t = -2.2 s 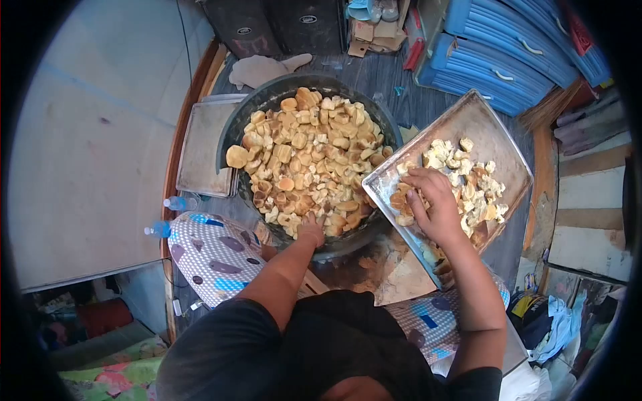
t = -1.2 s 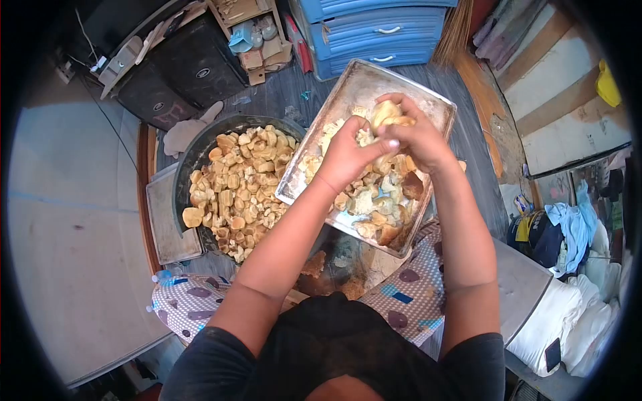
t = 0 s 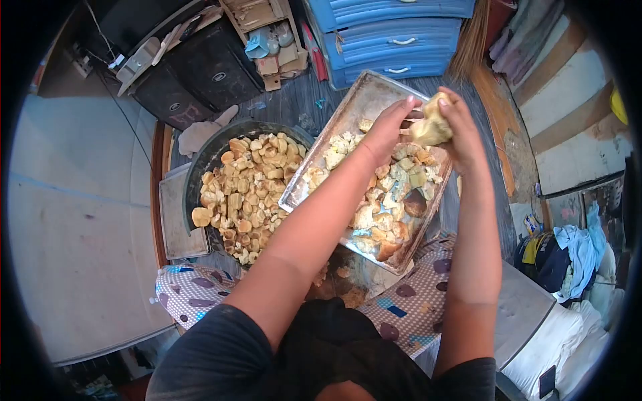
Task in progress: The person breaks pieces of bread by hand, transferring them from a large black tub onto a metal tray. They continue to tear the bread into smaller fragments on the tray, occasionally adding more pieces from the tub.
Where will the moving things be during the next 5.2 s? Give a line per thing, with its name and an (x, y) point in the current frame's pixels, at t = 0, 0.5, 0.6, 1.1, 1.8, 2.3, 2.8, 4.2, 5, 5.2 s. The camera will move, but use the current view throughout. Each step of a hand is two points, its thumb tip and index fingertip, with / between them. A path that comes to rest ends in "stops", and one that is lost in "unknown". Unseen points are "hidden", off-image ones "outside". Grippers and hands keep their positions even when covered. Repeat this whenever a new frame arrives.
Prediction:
pale bread chunk: (429, 130) (428, 121) (442, 127) hidden hidden (422, 128) stops
golden bread slice: (437, 104) (441, 109) (450, 112) hidden hidden (408, 113) stops
small pale bread piece: hidden (403, 123) (396, 114) (399, 104) (388, 104) (365, 137) (308, 152) (289, 153) hidden hidden
left hand: (422, 110)/(424, 107) (393, 117)/(397, 109) (388, 111)/(389, 101) (394, 107)/(393, 99) (354, 117)/(354, 108) (362, 132)/(360, 122) (307, 149)/(304, 143) (293, 150)/(296, 142) (318, 204)/(301, 176) (325, 195)/(304, 167)
right hand: (440, 100)/(440, 89) (439, 102)/(440, 99) (446, 104)/(447, 102) (401, 103)/(404, 96) (394, 108)/(399, 92) (373, 126)/(373, 124) (366, 146)/(362, 132) (355, 136)/(355, 131) (337, 211)/(336, 205) (403, 126)/(406, 109)

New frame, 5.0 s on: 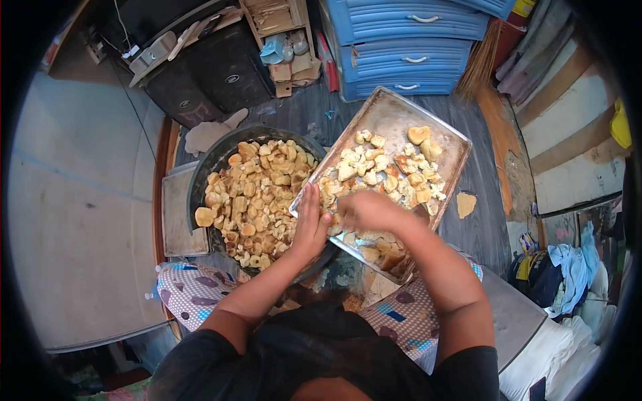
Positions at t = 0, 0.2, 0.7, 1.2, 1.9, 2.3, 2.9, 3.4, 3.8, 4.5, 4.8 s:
pale bread chunk: (431, 149) (432, 146) (432, 138) (432, 129) (406, 126) (399, 131) (395, 126) (406, 128) (403, 122) hidden hidden
left hand: (330, 212)/(314, 185) (337, 204)/(318, 177) (391, 189)/(387, 178) (389, 178)/(390, 165) (399, 134)/(397, 120) (391, 132)/(392, 126) (390, 129)/(390, 123) (359, 135)/(360, 126) (399, 125)/(400, 118) (357, 126)/(358, 114) (421, 138)/(424, 134)
right hand: (347, 220)/(346, 214) (412, 144)/(417, 128) (432, 144)/(438, 131) (429, 134)/(435, 122) (416, 134)/(412, 124) (397, 138)/(397, 127) (394, 130)/(393, 123) (405, 129)/(404, 118) (403, 123)/(403, 119) (429, 128)/(427, 119) (435, 113)/(433, 105)

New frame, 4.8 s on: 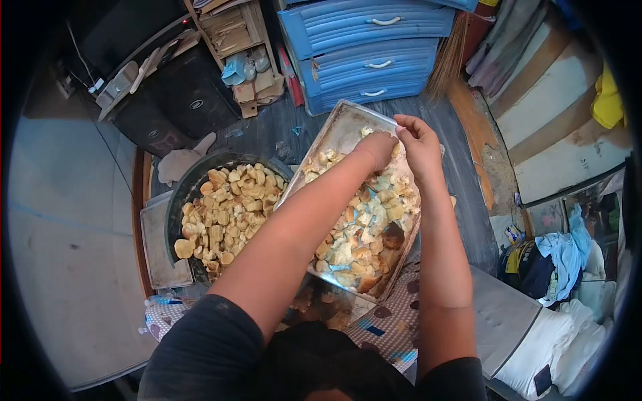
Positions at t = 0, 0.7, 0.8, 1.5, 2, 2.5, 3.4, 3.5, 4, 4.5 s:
metal baking tray: (353, 198) (351, 197) (351, 197) (351, 197) (351, 197) (351, 197) (350, 199) (353, 199) (311, 205) (324, 203)
golden bread slice: (387, 147) (386, 137) (383, 136) (385, 136) (402, 133) (398, 145) hidden hidden hidden hidden
left hand: (388, 151)/(391, 145) (385, 137)/(387, 129) (376, 131)/(379, 126) (374, 133)/(381, 126) (396, 132)/(399, 126) (394, 139)/(392, 132) (365, 143)/(370, 128) (314, 151)/(318, 135) (254, 267)/(230, 264) (227, 231)/(220, 221)
right hand: (398, 126)/(396, 117) (396, 146)/(392, 128) (394, 146)/(391, 128) (396, 140)/(399, 129) (413, 133)/(410, 126) (399, 152)/(397, 138) (412, 168)/(416, 155) (404, 163)/(405, 149) (271, 269)/(260, 262) (281, 248)/(274, 241)

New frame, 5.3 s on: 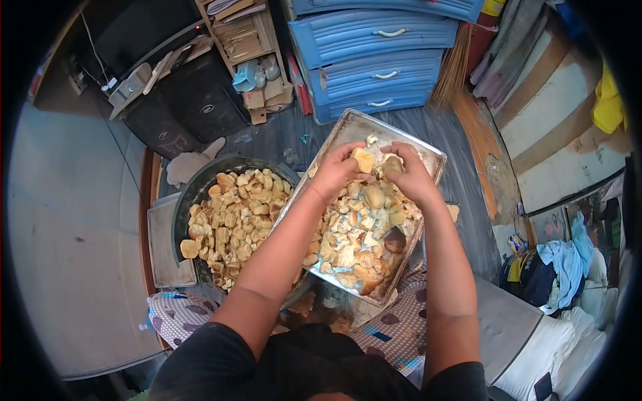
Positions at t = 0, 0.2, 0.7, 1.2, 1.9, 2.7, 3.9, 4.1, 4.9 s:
oval bread chunk: (374, 196) (374, 196) (374, 196) (374, 196) (374, 196) hidden (390, 154) (388, 150) (401, 149)
left hand: (359, 160)/(366, 144) (369, 159)/(372, 151) (364, 155)/(368, 151) (372, 162)/(370, 157) (373, 146)/(372, 145) (356, 163)/(363, 153) (382, 140)/(380, 141) (387, 150)/(388, 145) (395, 159)/(397, 155)
right hand: (385, 171)/(385, 153) (370, 168)/(375, 149) (392, 142)/(390, 134) (375, 148)/(370, 149) (377, 147)/(377, 147) (370, 197)/(373, 182) (397, 143)/(401, 147) (393, 146)/(392, 144) (393, 151)/(400, 141)

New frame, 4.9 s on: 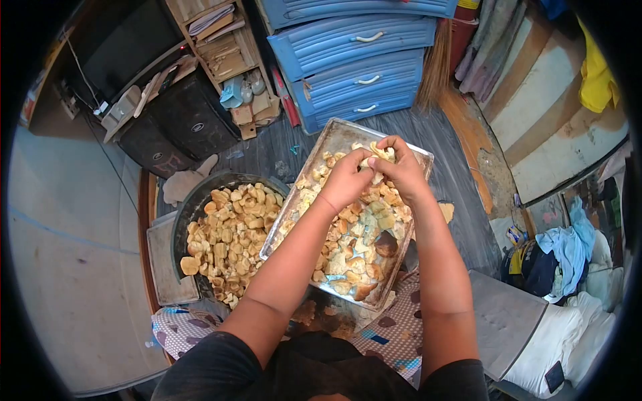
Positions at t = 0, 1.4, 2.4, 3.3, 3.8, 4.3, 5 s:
tan bread piece: hidden hidden (363, 144) (376, 148) (360, 128) (382, 143) hidden
left hand: (376, 165)/(378, 160) (265, 255)/(268, 244) (372, 144)/(367, 138) (374, 146)/(372, 139) (366, 135)/(359, 134) (376, 149)/(371, 144) (346, 160)/(339, 151)
right hand: (373, 157)/(380, 146) (375, 176)/(374, 160) (379, 157)/(380, 148) (377, 147)/(376, 140) (390, 146)/(391, 143) (375, 141)/(378, 143) (410, 169)/(419, 163)

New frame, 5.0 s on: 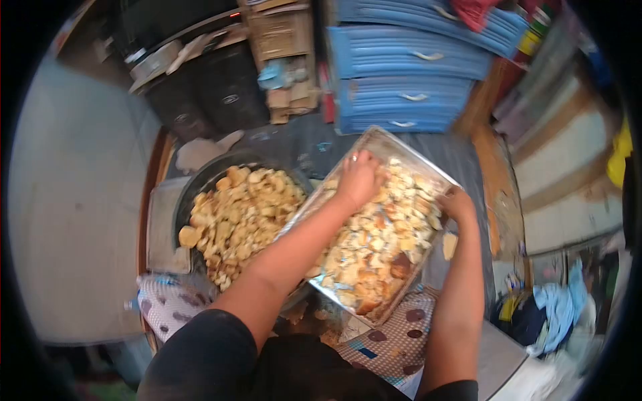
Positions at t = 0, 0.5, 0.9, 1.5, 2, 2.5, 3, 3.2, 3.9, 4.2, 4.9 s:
round golden bread slice: hidden hidden hidden (206, 221) (356, 200) (378, 177) (392, 181) (396, 185) (391, 182) (401, 181) (398, 192)
left hand: (385, 173)/(379, 162) (226, 253)/(219, 253) (244, 268)/(234, 255) (213, 234)/(211, 212) (365, 212)/(357, 196) (384, 179)/(379, 171) (388, 182)/(390, 171) (394, 186)/(397, 172) (395, 176)/(393, 179) (388, 170)/(389, 171) (393, 196)/(390, 185)
right hand: (439, 196)/(448, 193) (265, 287)/(263, 271) (259, 326)/(259, 315) (255, 274)/(263, 238) (385, 204)/(385, 192) (443, 184)/(447, 179) (400, 189)/(400, 167) (404, 182)/(401, 170) (399, 182)/(399, 173) (409, 177)/(406, 165) (388, 198)/(394, 186)

